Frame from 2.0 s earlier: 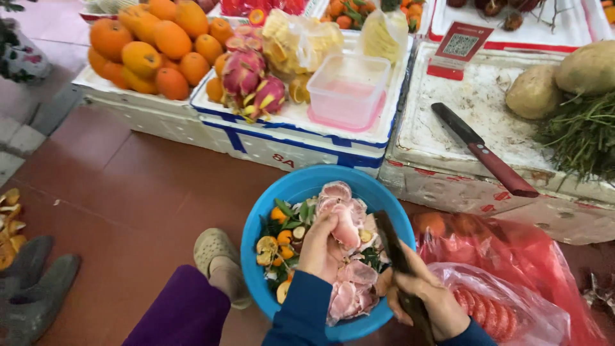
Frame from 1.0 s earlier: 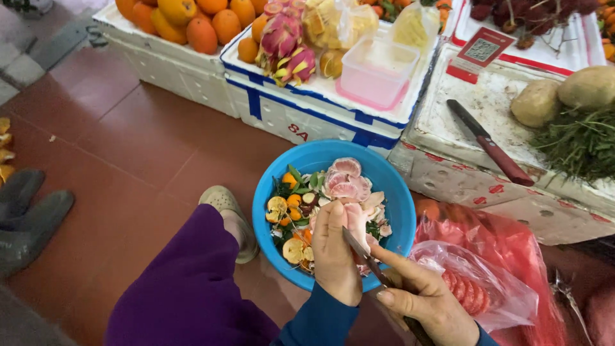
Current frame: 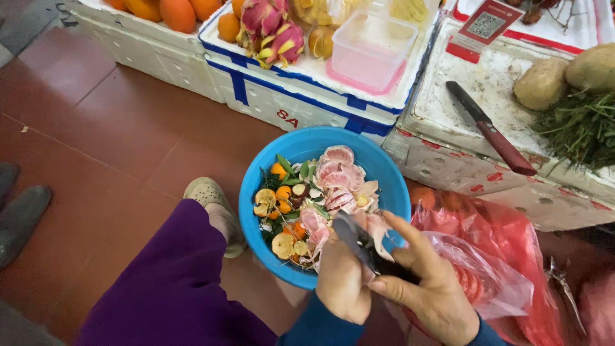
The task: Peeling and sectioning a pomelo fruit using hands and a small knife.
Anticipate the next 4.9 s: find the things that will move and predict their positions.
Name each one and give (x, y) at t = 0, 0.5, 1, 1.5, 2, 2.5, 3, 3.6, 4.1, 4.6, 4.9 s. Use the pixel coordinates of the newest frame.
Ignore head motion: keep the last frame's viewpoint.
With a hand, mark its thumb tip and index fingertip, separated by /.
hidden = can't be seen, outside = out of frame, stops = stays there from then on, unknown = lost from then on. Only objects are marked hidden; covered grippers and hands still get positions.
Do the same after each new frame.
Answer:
pink pomelo segment: (366, 245) (365, 256) (368, 261) (367, 238) (342, 226) (335, 217) (339, 218) (339, 221) (341, 224) (344, 226) (350, 226)
dark knife with brown wooden handle: (386, 266) (386, 257) (437, 255) (424, 257) (384, 272) (359, 281) stops
left hand: (361, 216)/(367, 224) (353, 219)/(369, 224) (369, 225)/(385, 235) (386, 241)/(381, 226) (335, 211)/(348, 201) (290, 206)/(332, 189) (299, 212)/(335, 192) (344, 216)/(334, 200) (323, 206)/(335, 198) (321, 209)/(339, 201) (326, 206)/(345, 207)
right hand: (374, 294)/(386, 221) (387, 279)/(384, 231) (449, 240)/(409, 229) (441, 241)/(406, 233) (358, 251)/(353, 239) (360, 225)/(357, 216) (356, 228)/(353, 218) (357, 237)/(352, 232) (354, 242)/(352, 236) (357, 249)/(358, 242) (374, 226)/(376, 222)

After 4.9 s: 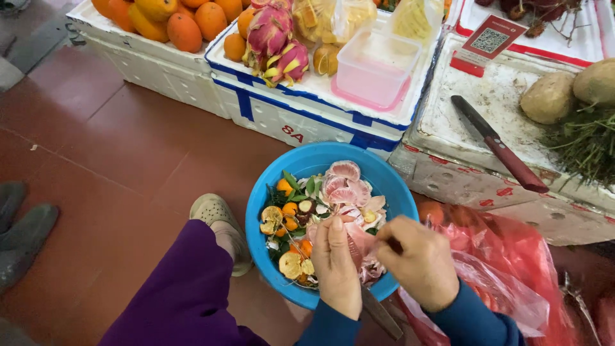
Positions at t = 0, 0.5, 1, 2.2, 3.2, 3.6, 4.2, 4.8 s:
pink pomelo segment: (355, 242) (361, 243) (337, 238) (372, 227) (374, 239) (379, 244) (379, 247) (378, 239)
left hand: (331, 222)/(349, 222) (360, 223)/(370, 229) (327, 217)/(343, 221) (365, 233)/(359, 222) (387, 242)/(382, 221) (382, 236)/(390, 225) (373, 234)/(381, 230) (375, 231)/(379, 220)
right hand: (379, 242)/(381, 237) (379, 248)/(371, 225) (391, 234)/(392, 234) (396, 222)/(394, 213) (403, 230)/(398, 232) (399, 233)/(394, 235) (393, 242)/(390, 243) (387, 236)/(385, 241)

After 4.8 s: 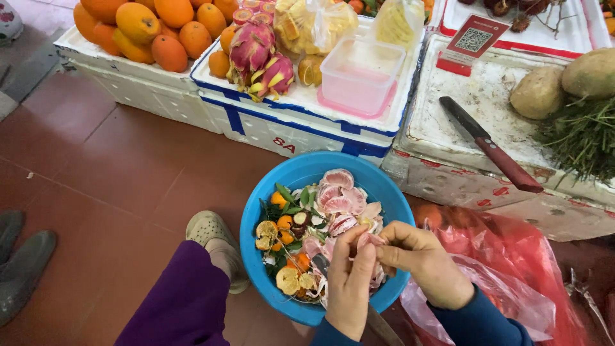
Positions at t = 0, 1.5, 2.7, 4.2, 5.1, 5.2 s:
pink pomelo segment: (368, 252) (329, 245) (355, 258) (344, 249) (348, 251) (350, 251)
left hand: (364, 245)/(369, 233) (297, 232)/(326, 218) (341, 244)/(345, 237) (330, 236)/(333, 232) (335, 238)/(342, 232) (335, 238)/(341, 232)
right hand: (377, 248)/(376, 253) (359, 265)/(363, 265) (371, 255)/(370, 255) (374, 254)/(373, 255) (365, 262)/(362, 261) (365, 260)/(363, 258)

